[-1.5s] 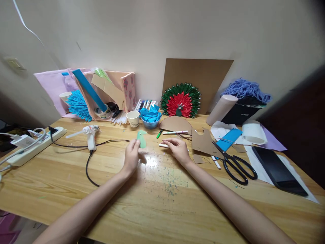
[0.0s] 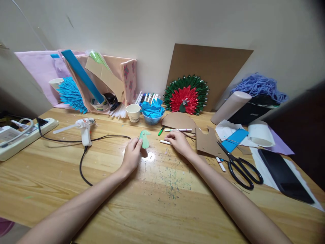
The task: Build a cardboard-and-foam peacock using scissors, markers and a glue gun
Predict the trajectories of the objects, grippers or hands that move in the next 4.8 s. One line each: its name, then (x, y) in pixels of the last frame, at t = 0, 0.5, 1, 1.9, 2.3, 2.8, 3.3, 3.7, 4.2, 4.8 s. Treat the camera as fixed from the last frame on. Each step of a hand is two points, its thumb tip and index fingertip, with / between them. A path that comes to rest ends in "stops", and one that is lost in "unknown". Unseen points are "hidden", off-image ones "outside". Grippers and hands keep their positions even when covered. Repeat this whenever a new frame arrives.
green bird-shaped cutout: (145, 140) (145, 140) (145, 140) (145, 140) (145, 140) (145, 140) (145, 140) (148, 142) (161, 164) (161, 164)
left hand: (143, 140)/(145, 146) (143, 140)/(147, 146) (143, 140)/(147, 146) (144, 140)/(147, 146) (144, 140)/(147, 147) (144, 140)/(147, 146) (144, 140)/(147, 147) (147, 142)/(149, 150) (154, 150)/(154, 154) (167, 138)/(168, 142)
right hand: (164, 138)/(165, 140) (171, 130)/(173, 127) (172, 128)/(169, 129) (168, 134)/(167, 132) (168, 137)/(166, 133) (167, 138)/(166, 134) (168, 136)/(165, 133) (168, 133)/(165, 133) (168, 131)/(165, 134) (176, 130)/(176, 134)

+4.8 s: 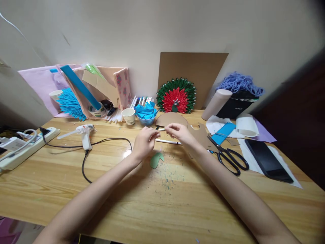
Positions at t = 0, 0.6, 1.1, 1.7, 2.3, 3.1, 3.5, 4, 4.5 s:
green bird-shaped cutout: (156, 160) (159, 158) (168, 123) (175, 128) (160, 123) (145, 133) stops
black scissors: (227, 156) (227, 156) (227, 156) (227, 156) (227, 156) (227, 156) (227, 156) (227, 156) (219, 154)
cardboard sheet with curved cutouts: (201, 137) (201, 137) (201, 137) (201, 137) (201, 137) (202, 134) (214, 124) (214, 126) (211, 127)
thin curved cardboard strip: hidden hidden hidden hidden (180, 128) (185, 128) (188, 128) (184, 124) (176, 126)
left hand: (158, 136)/(160, 139) (158, 163)/(153, 159) (170, 124)/(170, 133) (175, 131)/(176, 142) (159, 126)/(161, 133) (179, 131)/(180, 131) (182, 129)/(182, 130) (174, 126)/(173, 121) (174, 126)/(170, 118)
right hand: (165, 128)/(167, 132) (182, 144)/(178, 145) (184, 141)/(180, 141) (184, 141)/(179, 141) (193, 138)/(192, 136) (203, 146)/(203, 136) (216, 135)/(209, 130) (210, 136)/(207, 130) (230, 155)/(232, 153)

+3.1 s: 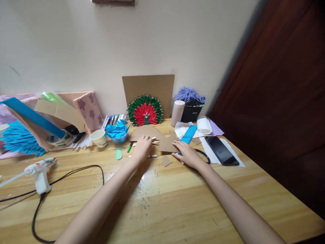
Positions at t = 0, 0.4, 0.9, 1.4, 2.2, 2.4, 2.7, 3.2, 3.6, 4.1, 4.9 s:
black scissors: (202, 155) (202, 155) (202, 155) (191, 157) (185, 151) (178, 158) (172, 164) (172, 163) (176, 160) (181, 154) (199, 145)
cardboard sheet with curved cutouts: (168, 144) (172, 134) (171, 136) (164, 139) (164, 139) (164, 139) (164, 139) (164, 139) (164, 139) (167, 138) (150, 141)
thin curved cardboard strip: (154, 141) (158, 140) (152, 138) (146, 141) (144, 132) (145, 124) (156, 125) (160, 135) (147, 128) hidden hidden
left hand: (151, 145)/(152, 144) (153, 141)/(154, 143) (145, 141)/(144, 136) (145, 141)/(141, 134) (136, 131)/(137, 128) (131, 124)/(130, 122) (142, 128)/(137, 127) (156, 142)/(152, 140) (142, 134)/(140, 133) (156, 138)/(153, 139) (148, 125)/(146, 132)
right hand: (173, 154)/(172, 144) (180, 142)/(175, 138) (177, 143)/(173, 139) (195, 156)/(197, 154) (184, 142)/(178, 150) (180, 148)/(169, 156) (174, 157)/(163, 164) (171, 152)/(165, 163) (178, 148)/(168, 159) (184, 140)/(174, 152) (184, 140)/(187, 143)

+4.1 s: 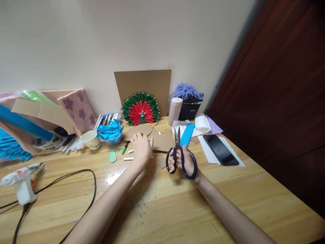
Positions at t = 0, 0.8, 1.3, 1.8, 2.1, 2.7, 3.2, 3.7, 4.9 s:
black scissors: (179, 155) (197, 145) (190, 150) (184, 149) (172, 163) (173, 162) (173, 163) (173, 163) (175, 162)
cardboard sheet with curved cutouts: (162, 141) (141, 150) (159, 144) (151, 128) (142, 124) (146, 127) (145, 127) (148, 129) (154, 132)
left hand: (153, 139)/(149, 140) (142, 126)/(140, 133) (152, 130)/(146, 122) (154, 131)/(152, 129) (146, 125)/(144, 124) (150, 129)/(149, 127) (150, 130)/(148, 128) (153, 131)/(151, 129) (159, 135)/(159, 133)
right hand: (182, 142)/(171, 155) (182, 142)/(185, 144) (175, 149)/(180, 150) (181, 142)/(175, 150) (174, 157)/(165, 165) (173, 157)/(166, 164) (170, 158)/(166, 162) (169, 158)/(167, 163) (180, 154)/(169, 163)

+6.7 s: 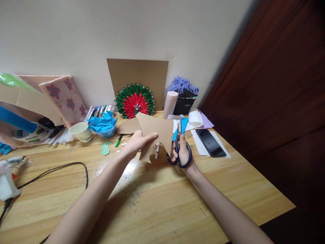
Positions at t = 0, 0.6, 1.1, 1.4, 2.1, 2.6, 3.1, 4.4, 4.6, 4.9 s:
black scissors: (179, 146) (171, 156) (170, 156) (169, 154) (183, 138) (172, 145) (163, 155) (162, 158) stops
cardboard sheet with curved cutouts: (156, 131) (148, 147) stops
narrow straight cardboard strip: hidden (160, 137) (160, 142) (150, 136) (162, 147) (149, 121) (145, 118) (149, 126) (148, 125) (145, 125)
left hand: (158, 135)/(157, 134) (160, 134)/(161, 136) (161, 139)/(162, 142) (136, 124)/(138, 126) (157, 150)/(157, 153) (156, 137)/(156, 140) (153, 134)/(153, 136) (152, 138)/(154, 140) (153, 138)/(154, 139) (150, 132)/(149, 135)
right hand: (183, 135)/(172, 149) (181, 152)/(165, 161) (181, 145)/(165, 160) (171, 142)/(164, 158) (173, 137)/(178, 136) (178, 139)/(167, 147) (169, 149)/(157, 158) (161, 158)/(157, 162) (159, 160)/(158, 162) (156, 164)/(158, 163)

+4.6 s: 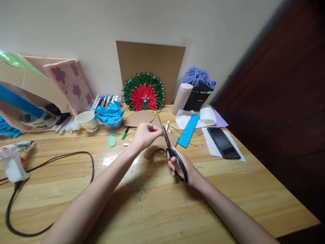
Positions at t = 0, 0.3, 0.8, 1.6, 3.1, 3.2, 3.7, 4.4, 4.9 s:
black scissors: (172, 155) (171, 155) (172, 160) (169, 160) (169, 158) (170, 159) (169, 159) (171, 160) (191, 146)
narrow straight cardboard strip: (159, 119) (156, 117) (150, 111) (151, 110) (156, 112) (157, 113) (157, 114) (157, 115) (162, 123)
left hand: (164, 133)/(165, 134) (162, 126)/(159, 129) (159, 119)/(155, 122) (159, 119)/(156, 121) (165, 120)/(161, 125) (165, 121)/(162, 126) (166, 122)/(162, 126) (166, 123)/(162, 126) (169, 124)/(164, 127)
right hand: (171, 158)/(167, 159) (167, 162)/(168, 160) (180, 162)/(166, 165) (168, 167)/(165, 166) (168, 163)/(163, 164) (170, 163)/(163, 164) (166, 160)/(163, 165) (174, 162)/(163, 165) (174, 142)/(179, 146)

